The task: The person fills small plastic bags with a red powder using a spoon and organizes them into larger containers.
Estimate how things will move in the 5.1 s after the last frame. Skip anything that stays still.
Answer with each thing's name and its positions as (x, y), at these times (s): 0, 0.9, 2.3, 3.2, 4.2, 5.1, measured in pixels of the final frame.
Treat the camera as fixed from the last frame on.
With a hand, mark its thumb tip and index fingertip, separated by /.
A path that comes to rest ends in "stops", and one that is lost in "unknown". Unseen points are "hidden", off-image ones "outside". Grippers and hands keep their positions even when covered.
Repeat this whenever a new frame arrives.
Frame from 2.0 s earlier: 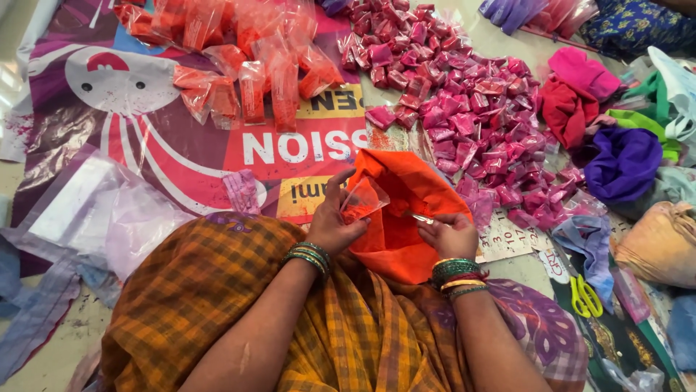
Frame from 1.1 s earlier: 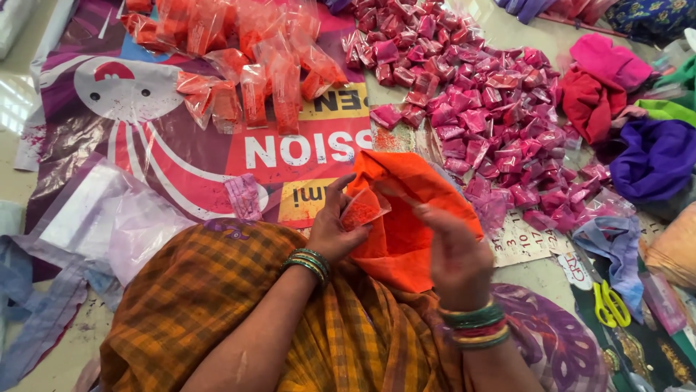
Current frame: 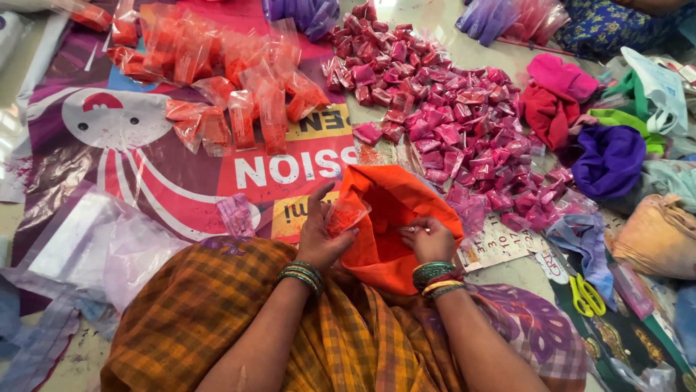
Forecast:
metal spoon: (411, 229) (359, 222) (399, 205) (404, 230) (405, 222) (347, 226)
right hand: (417, 226)/(412, 222) (387, 246)/(368, 228) (435, 214)/(433, 209) (426, 226)/(422, 222) (418, 219)/(416, 215) (367, 254)/(356, 235)

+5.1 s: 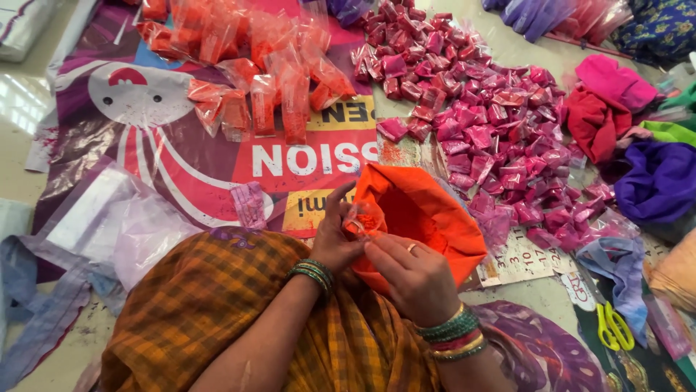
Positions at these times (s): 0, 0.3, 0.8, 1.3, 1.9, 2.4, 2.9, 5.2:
metal spoon: (362, 232) (420, 203) (455, 249) stops
small clear plastic bag: (362, 221) (361, 221) (362, 228) (383, 231) (395, 230) (378, 218) (376, 143) (360, 78)
left hand: (373, 238)/(352, 184) (375, 238)/(350, 184) (376, 238)/(346, 184) (354, 221)/(383, 220) (360, 240)/(373, 218) (358, 238)/(361, 211) (330, 207)/(330, 200) unknown
right hand: (381, 263)/(371, 243) (450, 236)/(442, 217) (369, 260)/(372, 224) (395, 253)/(393, 245) (415, 253)/(410, 241) (388, 257)/(402, 211) (384, 109)/(389, 115) (605, 366)/(631, 349)

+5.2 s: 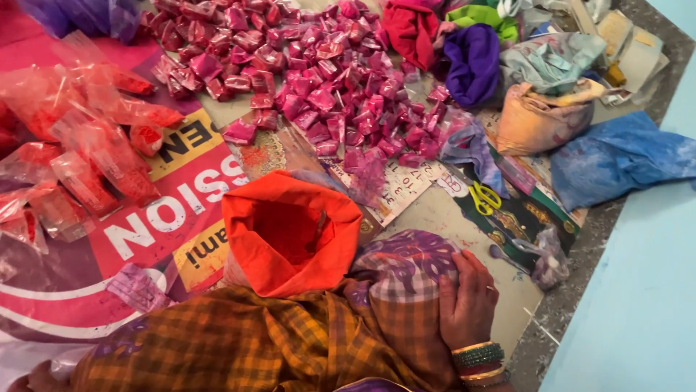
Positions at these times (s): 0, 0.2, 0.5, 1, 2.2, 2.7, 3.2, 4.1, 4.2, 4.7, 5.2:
right hand: (445, 278)/(457, 255) (443, 281)/(454, 258) (447, 280)/(457, 258) (464, 282)/(467, 270) (447, 246)/(446, 239) unknown

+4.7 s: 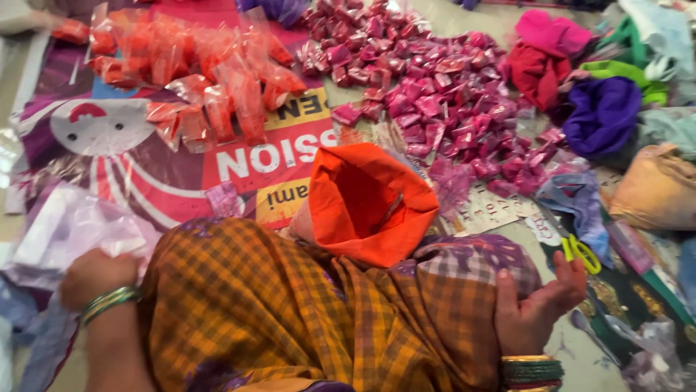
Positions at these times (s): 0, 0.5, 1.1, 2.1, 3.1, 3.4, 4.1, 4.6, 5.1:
small clear plastic bag: hidden (323, 275) (311, 321) (240, 240) (320, 242) (317, 237) (331, 241) (333, 224) (323, 210)
flat empty plastic bags: hidden (358, 229) (318, 280) (270, 336) stops
left hand: (126, 259)/(108, 263) (301, 234)/(301, 232) (289, 300)/(296, 292) (221, 220)/(235, 225) (311, 224)/(314, 230) (302, 223)/(305, 225) (322, 236)/(314, 237) (341, 263)/(344, 196) (328, 243)/(320, 199)
right hand: (503, 272)/(560, 257) (400, 208)/(367, 207) (333, 280)/(322, 258) (299, 317)/(293, 272) (332, 242)/(313, 220) (336, 241)/(325, 233) (333, 257)/(333, 239) (351, 252)/(325, 243) (391, 177)/(387, 166)

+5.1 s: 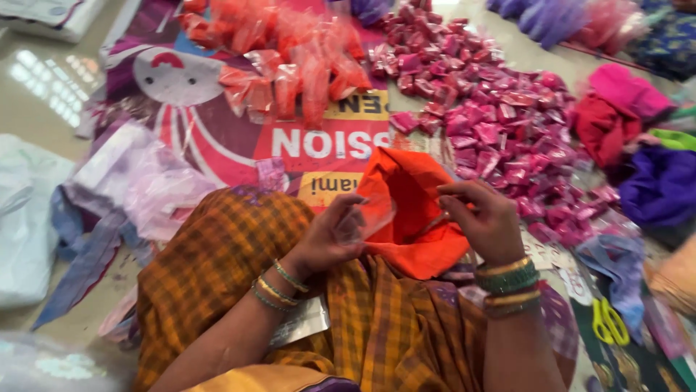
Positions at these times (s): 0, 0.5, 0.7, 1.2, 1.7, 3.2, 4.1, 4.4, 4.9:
metal spoon: (435, 222) (435, 222) (433, 218) (429, 207) (422, 222) (384, 197) (412, 218) (422, 205) (425, 195)
small clear plastic bag: (368, 216) (363, 211) (358, 203) (353, 201) (361, 199) (358, 203) (350, 204) (359, 203) (362, 204)
left hand: (364, 249)/(367, 204) (363, 241)/(360, 196) (360, 234)/(354, 187) (358, 231)/(353, 185) (361, 229)/(355, 183) (358, 223)/(348, 182) (360, 220)/(342, 180) (361, 223)/(349, 181) (360, 227)/(351, 185)
right hand: (444, 200)/(440, 189) (438, 209)/(439, 206) (441, 212)/(439, 204) (435, 201)/(433, 199) (430, 213)/(424, 211) (413, 216)/(402, 200) (418, 216)/(414, 210) (444, 215)/(441, 209) (460, 206)/(451, 200)

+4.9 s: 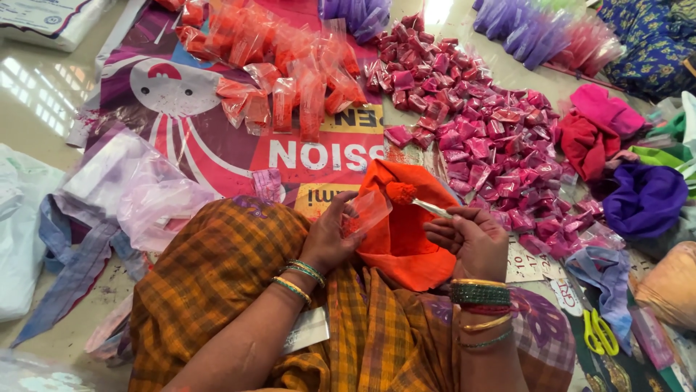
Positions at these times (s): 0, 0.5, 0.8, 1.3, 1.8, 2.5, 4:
metal spoon: (426, 205) (426, 191) (418, 220) (410, 231) (435, 211) (386, 213) (425, 198)
right hand: (460, 214)/(451, 209) (452, 210)/(447, 201) (424, 218)/(422, 214) (418, 226)/(415, 222) (463, 219)/(459, 216) (417, 228)/(403, 215) (469, 209)/(458, 204)

